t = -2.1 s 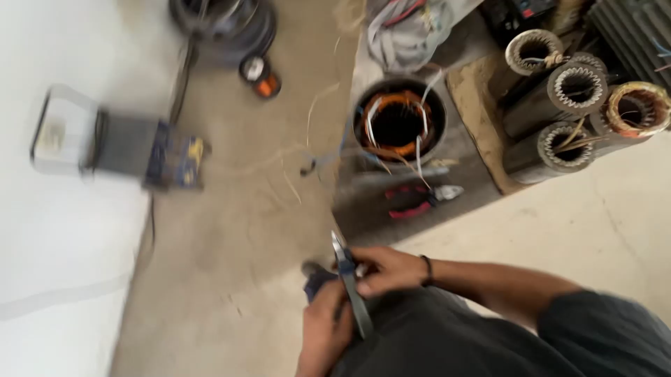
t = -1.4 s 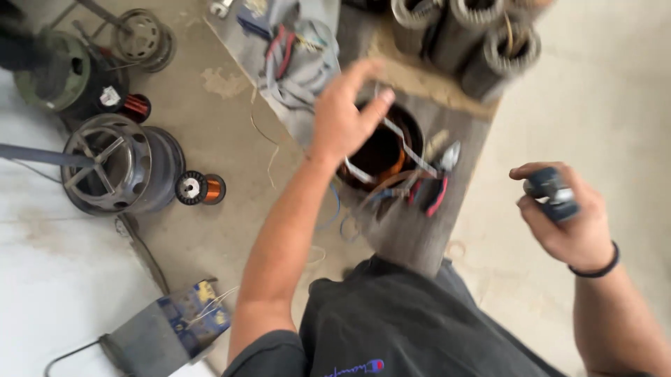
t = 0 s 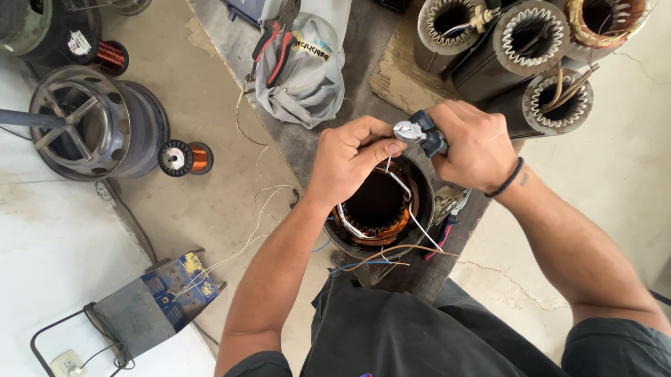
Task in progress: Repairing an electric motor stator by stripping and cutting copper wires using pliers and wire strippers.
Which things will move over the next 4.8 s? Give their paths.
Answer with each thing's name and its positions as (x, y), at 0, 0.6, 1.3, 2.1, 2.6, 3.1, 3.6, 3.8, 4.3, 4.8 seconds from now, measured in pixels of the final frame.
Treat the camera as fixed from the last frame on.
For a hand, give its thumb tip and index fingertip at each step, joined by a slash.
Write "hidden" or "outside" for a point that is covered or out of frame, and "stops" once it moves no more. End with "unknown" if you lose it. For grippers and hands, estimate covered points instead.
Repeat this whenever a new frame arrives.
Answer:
blue-handled side cutters: (421, 133) (436, 136) (492, 236) (453, 248) (452, 248) (447, 246) (516, 235) (506, 231) (478, 240) (424, 268)
left hand: (399, 145)/(399, 138) (387, 140)/(396, 120) (454, 265)/(461, 253) (454, 250)/(462, 246) (452, 250)/(460, 246) (447, 249)/(455, 246) (452, 252)/(460, 242) (414, 259)/(420, 244) (377, 274)/(377, 269) (399, 259)/(400, 258)
right hand: (433, 147)/(429, 124) (440, 168)/(439, 164) (484, 233)/(485, 209) (441, 253)/(450, 221) (441, 248)/(446, 230) (441, 245)/(441, 235) (500, 262)/(494, 238) (501, 262)/(480, 243) (493, 274)/(466, 264) (420, 285)/(421, 254)

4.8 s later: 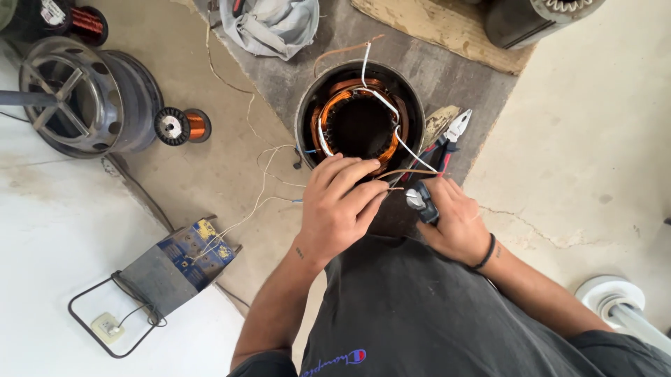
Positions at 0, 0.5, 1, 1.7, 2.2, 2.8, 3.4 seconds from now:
blue-handled side cutters: (421, 201) (425, 201) (414, 199) (405, 197) stops
left hand: (387, 186)/(387, 184) (389, 190)/(384, 189) (388, 193)/(381, 189) (388, 194)/(380, 194) stops
right hand: (419, 219)/(417, 186) (419, 217)/(420, 187) (411, 217)/(413, 185) (406, 215)/(404, 182) (400, 213)/(400, 182) (400, 212)/(400, 183) (396, 202)/(400, 185)

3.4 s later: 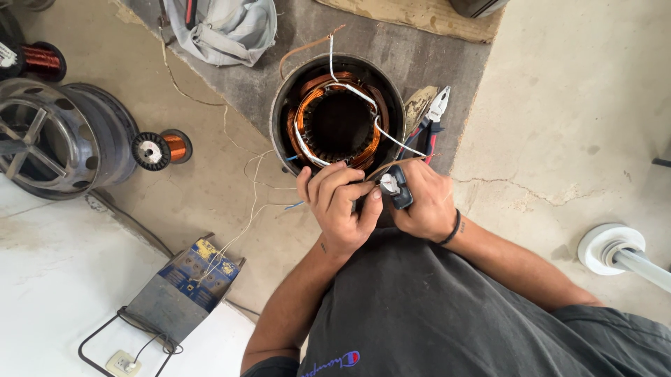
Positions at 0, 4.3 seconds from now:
blue-handled side cutters: (395, 187) (453, 92)
left hand: (379, 189)/(371, 191) (423, 241)/(429, 234)
right hand: (390, 193)/(391, 175) (442, 345)/(438, 334)

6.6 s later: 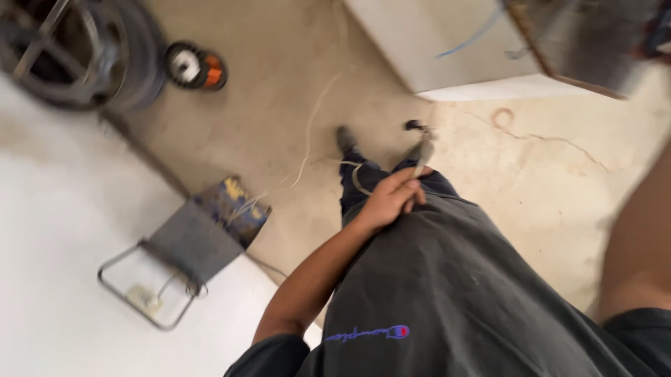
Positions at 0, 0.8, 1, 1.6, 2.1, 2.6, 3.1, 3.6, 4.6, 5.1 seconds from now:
red and navy combination pliers: hidden (432, 124) (412, 142) (410, 134) (458, 188) (388, 128) (371, 141) (375, 138) (374, 129) (373, 125)
black carbon electrode on a cable: (415, 126) (386, 121) (350, 148) (359, 114) (308, 116) (329, 118) (317, 143) (321, 123) (326, 118) (329, 122)
left hand: (414, 182)/(429, 171) (465, 232)/(463, 235) (461, 225)/(461, 229) (441, 232)/(440, 233) (426, 148)/(431, 146) (448, 127)/(460, 117) (442, 119)/(455, 107) (442, 111)/(460, 100) (456, 127)/(474, 126) (463, 134)/(480, 127)

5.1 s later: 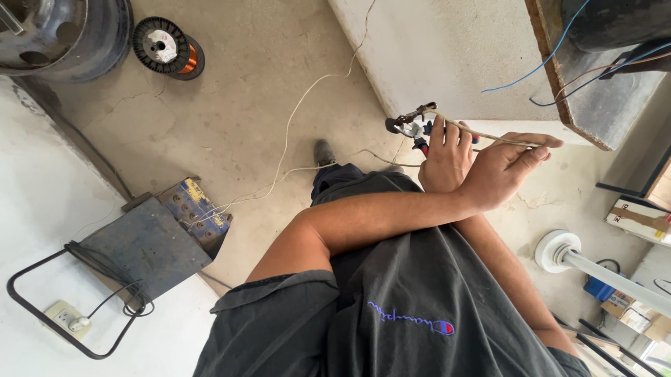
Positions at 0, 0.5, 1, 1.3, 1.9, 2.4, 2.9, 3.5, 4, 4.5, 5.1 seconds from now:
red and navy combination pliers: (421, 135) (417, 135) (430, 143) (486, 154) (563, 185) (599, 204) (619, 155) (604, 139) (604, 163) outside outside
black carbon electrode on a cable: (394, 125) (394, 125) (422, 121) (521, 117) (611, 153) (645, 178) (665, 138) (644, 138) (644, 139) outside outside
left hand: (545, 152)/(559, 148) (548, 147)/(562, 147) (542, 204)/(537, 163) (392, 191)/(404, 172) (284, 133)/(284, 127) (385, 22)/(373, 12) outside outside unknown
right hand: (431, 151)/(441, 115) (429, 147)/(434, 124) (419, 166)/(420, 143) (477, 177)/(474, 148) (559, 208)/(550, 175) (588, 226)/(584, 190) (611, 170)/(601, 143) (594, 141)/(593, 123) (588, 178)/(599, 144) (669, 236)/outside outside

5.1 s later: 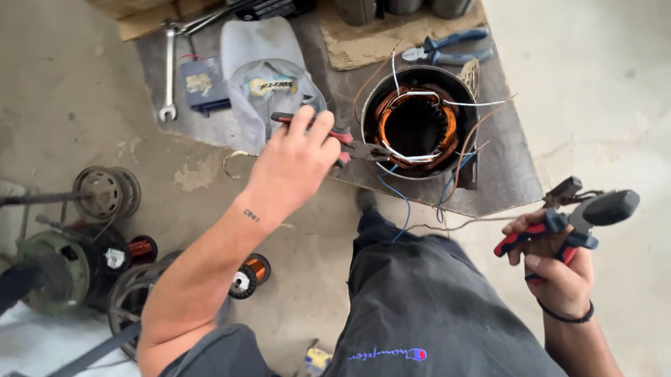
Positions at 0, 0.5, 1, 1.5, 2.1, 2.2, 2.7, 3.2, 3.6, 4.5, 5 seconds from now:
red and navy combination pliers: (554, 235) (529, 230) (514, 221) (511, 220) (500, 212) (492, 215) (454, 210) (459, 227) (491, 242) (430, 255) (418, 222)
worn red and black pliers with dark jaws: (341, 145) (362, 148) (363, 152) (364, 156) (365, 158) (365, 156) (369, 152) (371, 154) (369, 151) (375, 144) (380, 144)
black carbon electrode on a cable: (610, 207) (561, 212) (533, 208) (526, 208) (480, 189) (472, 189) (435, 176) (443, 194) (554, 230) (446, 222) (428, 181)
left hand: (348, 155)/(322, 153) (367, 158)/(345, 144) (364, 159)/(341, 155) (352, 160)/(343, 157) (341, 152)/(335, 160) (341, 154)/(334, 158) (373, 162)/(340, 142) (375, 164)/(336, 138) (376, 158)/(336, 143) (370, 153)/(338, 136) (359, 135)/(335, 144)
right hand: (533, 265)/(527, 223) (502, 250)/(500, 215) (499, 243)/(492, 213) (498, 239)/(488, 222) (477, 222)/(489, 200) (472, 222)/(491, 197) (448, 222)/(474, 192) (448, 231)/(475, 207) (461, 255)/(479, 225) (398, 249)/(429, 241) (396, 226)/(435, 222)

